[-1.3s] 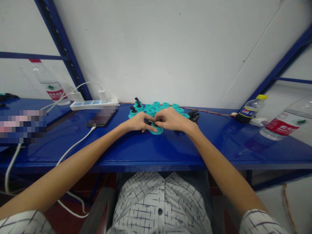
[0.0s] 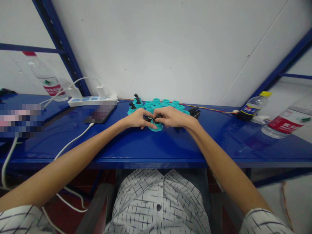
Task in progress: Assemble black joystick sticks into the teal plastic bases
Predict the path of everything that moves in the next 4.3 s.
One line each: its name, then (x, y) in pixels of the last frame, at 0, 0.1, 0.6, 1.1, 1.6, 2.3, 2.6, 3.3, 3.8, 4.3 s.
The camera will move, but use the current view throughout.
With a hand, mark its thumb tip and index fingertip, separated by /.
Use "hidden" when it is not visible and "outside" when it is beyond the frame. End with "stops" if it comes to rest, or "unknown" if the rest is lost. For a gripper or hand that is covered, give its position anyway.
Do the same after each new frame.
right hand: (158, 121)/(155, 122) (158, 121)/(155, 122) (156, 120)/(155, 122) (154, 119)/(153, 120) (154, 122)/(155, 121) (152, 117)/(153, 119) (152, 115)/(152, 116) (154, 110)/(160, 117) (151, 118)/(165, 123) (156, 119)/(154, 117)

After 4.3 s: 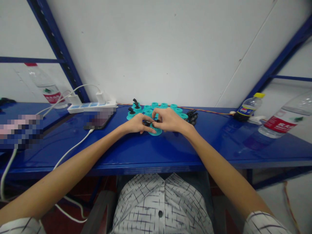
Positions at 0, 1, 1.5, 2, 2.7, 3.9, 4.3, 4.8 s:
right hand: (155, 123)/(153, 121) (146, 119)/(152, 123) (151, 116)/(154, 122) (152, 123)/(163, 125) (152, 126)/(152, 126) (148, 118)/(156, 122) (147, 119)/(160, 125) (151, 124)/(163, 127)

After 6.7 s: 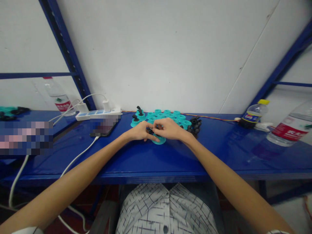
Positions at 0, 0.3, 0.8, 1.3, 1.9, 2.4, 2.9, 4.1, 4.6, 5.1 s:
teal plastic base: (159, 140) (159, 140) (159, 141) (159, 140) (159, 139) (159, 140) (159, 139) (157, 133) (155, 133) (159, 119)
left hand: (160, 142)/(156, 137) (159, 142)/(156, 137) (160, 142)/(157, 136) (160, 142)/(158, 137) (160, 141)/(158, 135) (160, 142)/(159, 135) (160, 140)/(160, 134) (160, 136)/(162, 129) (159, 137)/(162, 127) (151, 114)/(149, 114)
right hand: (155, 130)/(155, 132) (154, 127)/(155, 131) (155, 128)/(156, 131) (158, 133)/(156, 133) (156, 131)/(164, 133) (156, 133)/(166, 134) (155, 131)/(163, 134) (154, 122)/(163, 128) (155, 127)/(162, 130) (161, 112)/(167, 119)

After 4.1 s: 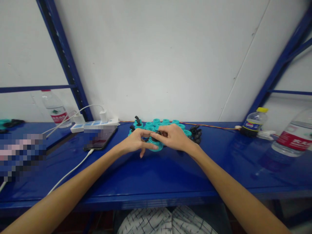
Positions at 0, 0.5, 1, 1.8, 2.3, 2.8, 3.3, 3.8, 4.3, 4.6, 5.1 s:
teal plastic base: (156, 146) (154, 146) (158, 130) (146, 121) (147, 122) (147, 123) (148, 123) (146, 122) (147, 123) stops
teal plastic base: hidden hidden hidden hidden hidden hidden hidden hidden (148, 124) (154, 149) (155, 148)
left hand: (159, 150)/(161, 141) (158, 150)/(161, 139) (149, 125)/(148, 125) (139, 130)/(138, 132) (142, 131)/(139, 133) (142, 132)/(139, 134) (142, 133)/(140, 134) (143, 134)/(141, 135) (144, 135)/(141, 138) (143, 137)/(144, 137) (140, 140)/(142, 139)
right hand: (152, 134)/(162, 140) (153, 139)/(162, 142) (160, 123)/(166, 130) (146, 117)/(150, 116) (147, 119)/(151, 118) (146, 119)/(149, 119) (146, 119)/(152, 117) (147, 125)/(149, 122) (150, 121)/(153, 122) (153, 149)/(156, 149) (161, 133)/(164, 136)

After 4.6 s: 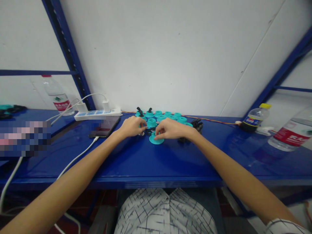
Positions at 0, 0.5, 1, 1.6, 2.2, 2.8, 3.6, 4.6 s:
small silver metal disc: (142, 134) (142, 134) (141, 134) (150, 123) (154, 121) (158, 132) stops
left hand: (146, 127)/(146, 127) (142, 130)/(144, 129) (143, 136)/(142, 133) (151, 125)/(149, 125) (155, 122)/(154, 121) (156, 141)/(155, 129) (158, 142)/(156, 136) (157, 141)/(153, 137)
right hand: (156, 138)/(158, 138) (163, 124)/(166, 127) (160, 125)/(166, 130) (156, 124)/(158, 128) (155, 120)/(155, 119) (158, 130)/(156, 132) (159, 134)/(157, 135) (160, 132)/(158, 133)

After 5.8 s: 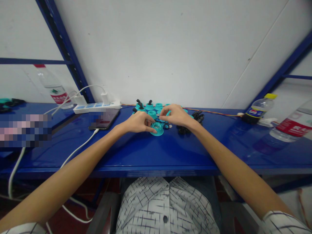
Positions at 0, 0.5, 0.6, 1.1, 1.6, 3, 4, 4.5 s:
left hand: (157, 132)/(153, 129) (155, 133)/(152, 129) (154, 133)/(152, 128) (145, 121)/(147, 120) (144, 122)/(150, 119) (151, 122)/(154, 122) (149, 119)/(151, 119) (152, 119)/(152, 117)
right hand: (160, 118)/(160, 119) (164, 116)/(165, 118) (165, 116)/(165, 118) (165, 121)/(163, 120) (164, 116)/(161, 116) (157, 127)/(156, 128) (155, 128)/(152, 125) (161, 114)/(162, 117)

